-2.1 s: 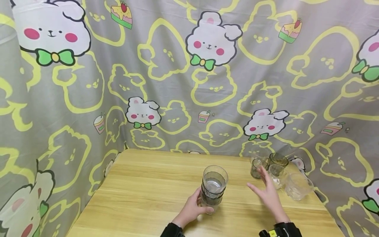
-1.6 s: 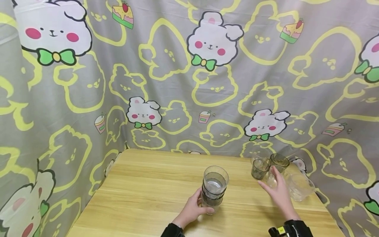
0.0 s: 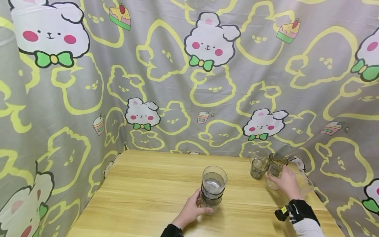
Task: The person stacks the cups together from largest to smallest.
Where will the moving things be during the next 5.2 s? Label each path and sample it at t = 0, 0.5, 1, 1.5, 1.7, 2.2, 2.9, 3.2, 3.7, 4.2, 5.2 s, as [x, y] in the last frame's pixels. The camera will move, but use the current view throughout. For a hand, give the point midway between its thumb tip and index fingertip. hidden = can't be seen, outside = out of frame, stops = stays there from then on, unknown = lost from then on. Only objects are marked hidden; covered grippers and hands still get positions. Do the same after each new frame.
clear plastic cup: [274, 177] [274, 177] [275, 177] [274, 173] [273, 170] [267, 163] [256, 157] [247, 157] [230, 162] [222, 167] [216, 175]
right hand: [278, 172] [279, 172] [280, 169] [280, 168] [279, 166] [272, 159] [259, 155] [250, 154] [233, 158] [222, 164] [215, 171]

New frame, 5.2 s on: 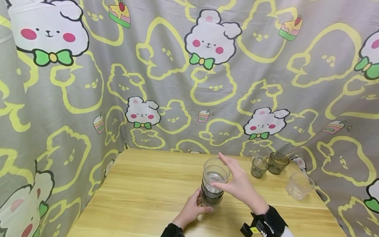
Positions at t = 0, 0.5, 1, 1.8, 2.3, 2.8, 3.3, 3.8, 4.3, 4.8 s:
right hand: [216, 170] [216, 171] [224, 169] [254, 169] [272, 169] [286, 172] [299, 174] [305, 178] [307, 181] [307, 182]

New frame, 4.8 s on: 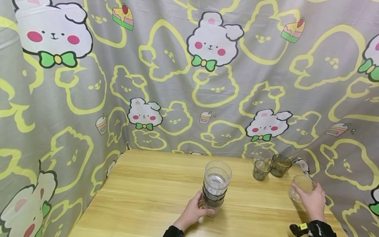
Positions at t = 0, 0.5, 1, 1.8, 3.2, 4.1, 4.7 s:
clear plastic cup: [301, 188] [301, 188] [297, 186] [284, 175] [256, 159] [236, 155] [227, 158]
right hand: [310, 185] [309, 185] [302, 181] [289, 170] [259, 153] [238, 151] [229, 155]

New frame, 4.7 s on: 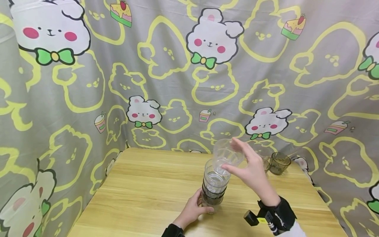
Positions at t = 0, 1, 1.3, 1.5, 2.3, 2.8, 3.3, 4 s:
clear plastic cup: [227, 156] [222, 160] [220, 164] [219, 166] [218, 168] stops
right hand: [229, 154] [222, 158] [221, 161] [219, 163] [219, 165] [220, 164] [226, 161] [252, 151]

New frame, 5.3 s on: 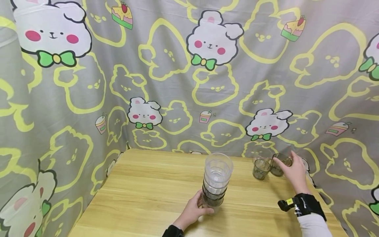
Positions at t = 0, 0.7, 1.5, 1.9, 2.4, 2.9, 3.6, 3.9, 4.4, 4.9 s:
smoky gray plastic cup: [281, 164] [281, 164] [280, 163] [280, 164] [280, 164] [284, 164] [286, 153] [284, 148] [276, 140] [265, 135]
right hand: [287, 156] [288, 160] [287, 160] [286, 161] [286, 162] [291, 161] [293, 149] [291, 143] [283, 134] [270, 129]

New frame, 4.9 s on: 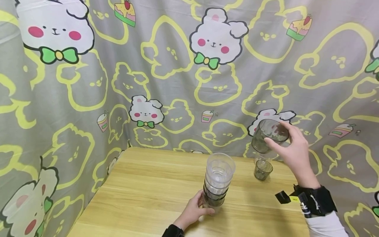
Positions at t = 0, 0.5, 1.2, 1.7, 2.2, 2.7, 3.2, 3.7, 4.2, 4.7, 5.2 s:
smoky gray plastic cup: [269, 136] [252, 137] [229, 150] [224, 156] [222, 159] stops
right hand: [274, 130] [257, 132] [232, 145] [226, 153] [224, 157] [224, 156] [224, 156] [224, 156] [246, 144] [266, 134] [270, 134]

